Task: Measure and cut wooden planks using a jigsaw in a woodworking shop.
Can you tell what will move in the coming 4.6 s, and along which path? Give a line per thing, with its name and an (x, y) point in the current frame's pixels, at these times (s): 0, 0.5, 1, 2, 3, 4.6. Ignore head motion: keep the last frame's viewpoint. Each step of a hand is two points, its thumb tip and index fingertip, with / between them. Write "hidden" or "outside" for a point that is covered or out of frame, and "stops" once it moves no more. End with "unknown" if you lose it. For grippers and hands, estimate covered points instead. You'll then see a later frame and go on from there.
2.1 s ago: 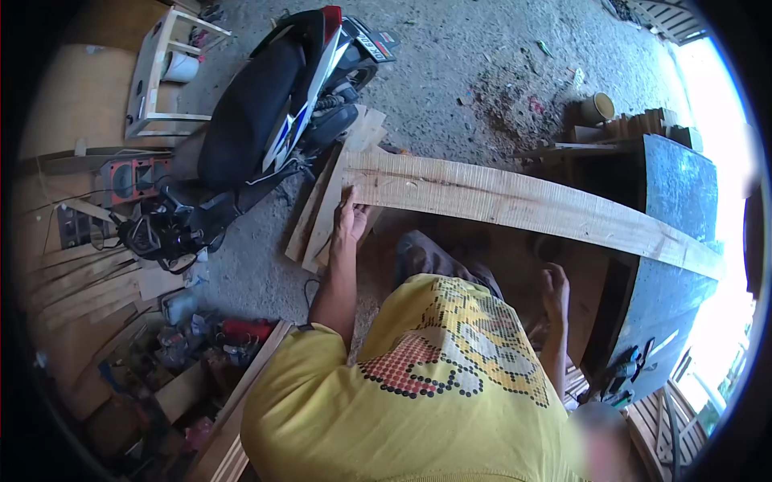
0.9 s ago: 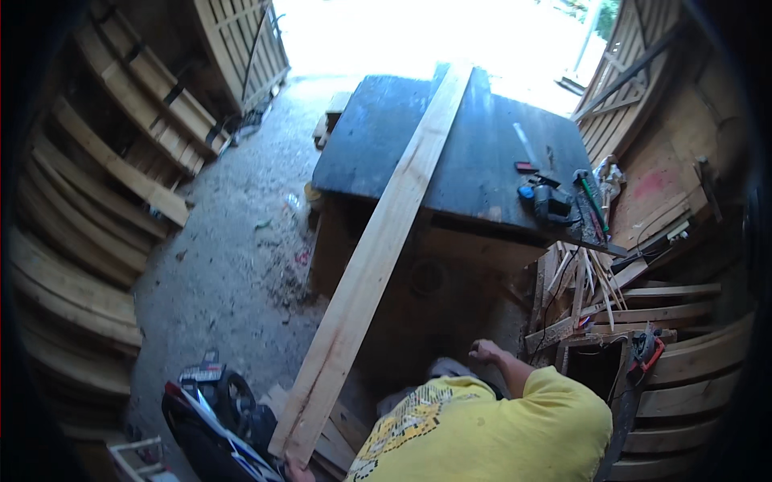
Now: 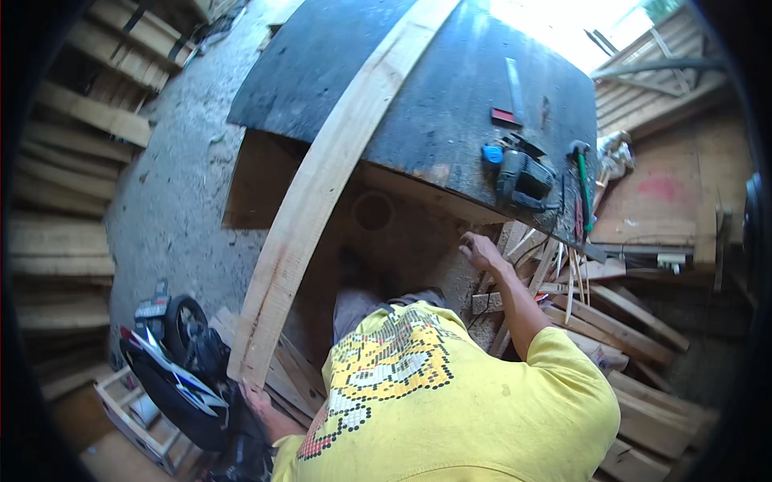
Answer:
long wooden plank: (332, 157) (345, 181) (407, 22) stops
blue tape measure: (492, 153) (492, 153) (484, 142) (488, 145) (414, 194) (405, 87)
left hand: (252, 385)/(241, 374) (267, 406)/(268, 399) (353, 318)/(351, 319) (472, 171)/(463, 146) (418, 201)/(403, 196) (276, 345)/(276, 347)
right hand: (462, 247)/(464, 240) (498, 158)/(492, 132) (489, 158)/(485, 130) (560, 194)/(564, 188) (425, 206)/(391, 180) (399, 87)/(398, 87)

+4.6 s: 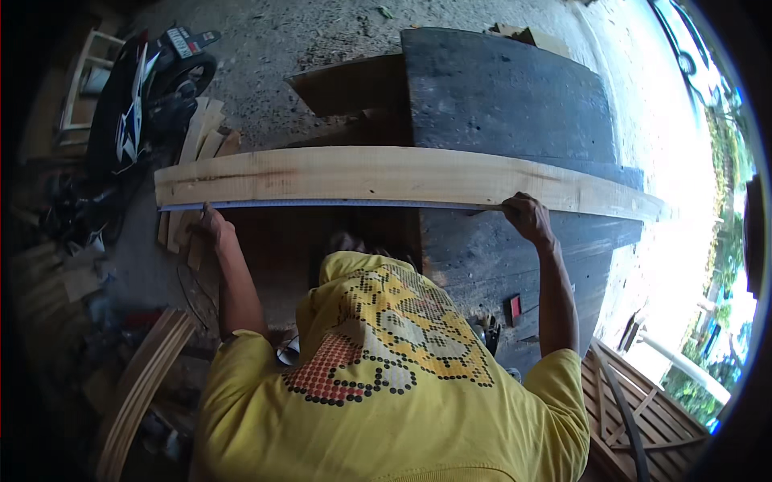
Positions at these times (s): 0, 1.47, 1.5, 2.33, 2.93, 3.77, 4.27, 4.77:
blue tape measure: (511, 208) (546, 214) stops
black pencil: hidden (542, 224) (544, 225) (528, 235) stops
left hand: (208, 194)/(207, 194) (536, 203)/(533, 198) stops
right hand: (509, 207)/(508, 204) (541, 228)/(545, 217) (540, 229)/(546, 216) (523, 212)/(527, 210) stops

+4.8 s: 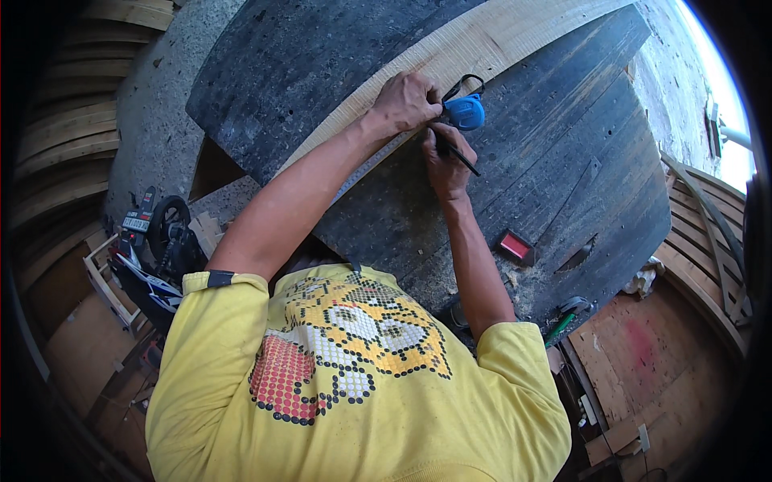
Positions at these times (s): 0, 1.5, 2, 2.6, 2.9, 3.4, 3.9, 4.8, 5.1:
long wooden plank: (449, 55) (449, 55) (449, 55) (407, 100) (391, 135) (351, 167) (341, 161) stops
blue tape measure: (466, 112) (385, 282) (514, 344) (548, 313) stops
black pencil: (458, 155) hidden (472, 273) (577, 250) (543, 234) (552, 247) (389, 186) (385, 193) (385, 194)
red-handled try square: (516, 247) (516, 247) (516, 247) (516, 247) (516, 247) (549, 229) (333, 162) (324, 174) (325, 175)
left hand: (438, 106)/(434, 101) (369, 291)/(354, 276) (438, 308)/(447, 278) (340, 193)/(304, 136) (323, 234)/(288, 186) (300, 248)/(266, 204) (354, 246)/(342, 175) (356, 236)/(335, 183) (356, 235)/(335, 183)
right hand: (429, 133)/(433, 125) (382, 286)/(383, 270) (476, 295)/(479, 291) (557, 271)/(564, 262) (545, 244)/(552, 250) (523, 241)/(537, 242) (361, 208)/(370, 199) (366, 214)/(375, 208) (364, 213)/(373, 209)

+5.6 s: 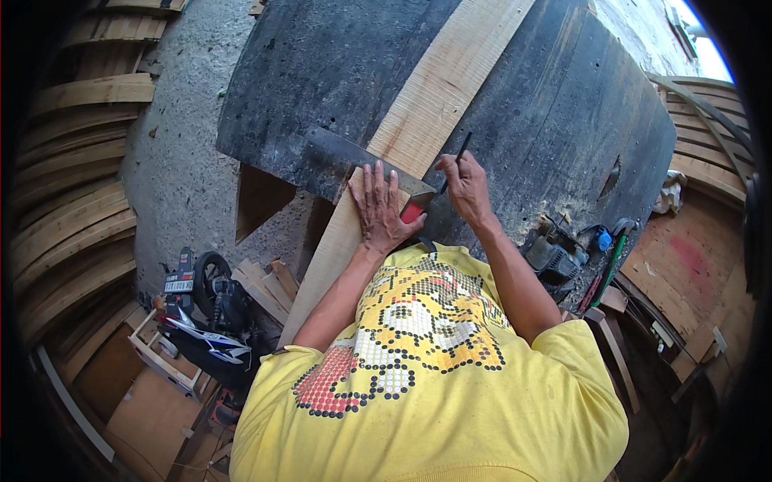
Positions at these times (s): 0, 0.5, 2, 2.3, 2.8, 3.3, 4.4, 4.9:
long wooden plank: (404, 145) (404, 145) (408, 158) (403, 176) (394, 199) (370, 229) (354, 242) (354, 243)
black pencil: (457, 159) (393, 154) (571, 157) (586, 185) (582, 191) stops
red-handled try square: (384, 169) (359, 157) (552, 138) stops
dark green jigsaw: (551, 258) (551, 258) (551, 258) (551, 258) (548, 252) (507, 287) (406, 296) (404, 295)
left hand: (423, 215)/(394, 171) (423, 217)/(389, 167) (351, 218)/(333, 226) (339, 256)/(325, 264) (364, 237)/(345, 238) (353, 272)/(338, 261) (355, 278)/(346, 265) (358, 277)/(347, 264)
right hand: (444, 160)/(445, 164) (379, 157)/(374, 147) (565, 171)/(566, 159) (582, 199)/(591, 187) (529, 286)/(551, 264) (511, 315)/(518, 301) (423, 328)/(420, 302) (420, 323)/(419, 304)

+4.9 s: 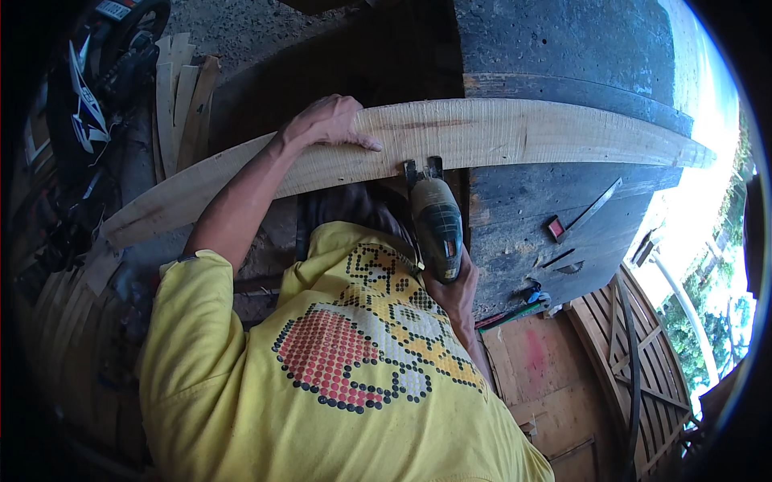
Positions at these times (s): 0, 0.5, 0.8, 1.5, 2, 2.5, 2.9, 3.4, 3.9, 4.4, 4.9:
long wooden plank: (464, 133) (462, 137) (462, 137) (463, 142) (462, 143) (464, 144) (463, 146) (466, 148) (469, 149) (472, 152) (476, 153)
dark green jigsaw: (435, 222) (436, 217) (437, 213) (437, 204) (437, 201) (437, 195) (438, 190) (438, 181) (438, 174) (438, 163) (438, 154)
left hand: (375, 153)/(359, 126) (373, 154)/(354, 128) (375, 155)/(354, 126) (377, 156)/(350, 129) (377, 158)/(350, 131) (375, 156)/(351, 130) (376, 156)/(349, 131) stops
right hand: (429, 263)/(440, 241) (431, 259)/(441, 245) (432, 258)/(440, 246) (431, 255)/(442, 233) (429, 251)/(441, 230) (428, 246)/(442, 222) (429, 243)/(443, 216) (430, 236)/(443, 214) (430, 230)/(441, 210) (431, 218)/(442, 199) (431, 208)/(443, 187)

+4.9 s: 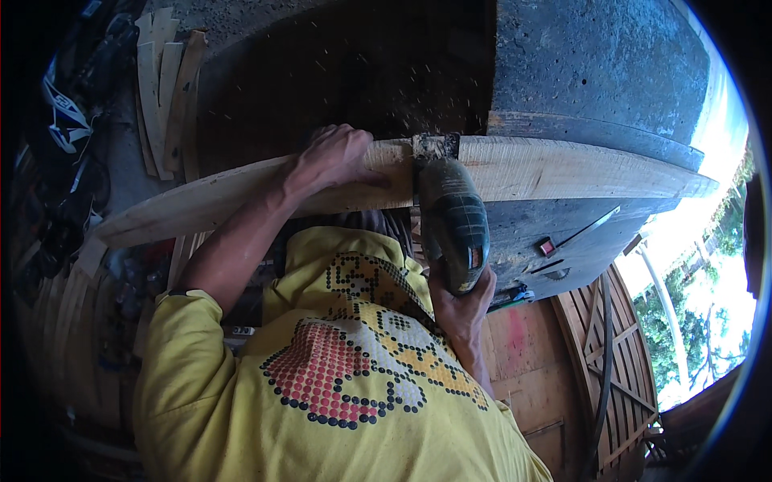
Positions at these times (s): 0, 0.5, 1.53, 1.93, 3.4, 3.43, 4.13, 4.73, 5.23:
long wooden plank: (482, 167) (496, 167) (615, 186) (615, 186) (618, 186) (616, 184) (696, 235) stops
shorter wooden plank piece: hidden hidden (304, 231) (591, 425) (618, 95) (618, 96) (558, 57) (559, 165) (540, 152)
dark green jigsaw: (454, 219) (455, 215) (501, 275) stops
left hand: (384, 184)/(352, 155) (387, 181)/(352, 158) (444, 174)/(389, 43) (669, 442)/(711, 378) (487, 42)/(454, 16) (484, 42)/(450, 15) (272, 80)/(248, 66) (351, 156)/(317, 124) (268, 145)/(269, 141)
right hand: (438, 266)/(453, 246) (440, 257)/(457, 235) (471, 275)/(489, 275) (463, 283)/(500, 266) (464, 168)/(454, 174) (463, 166)/(454, 170) (359, 183)/(356, 174) (532, 185)/(532, 175) (546, 186)/(582, 142)

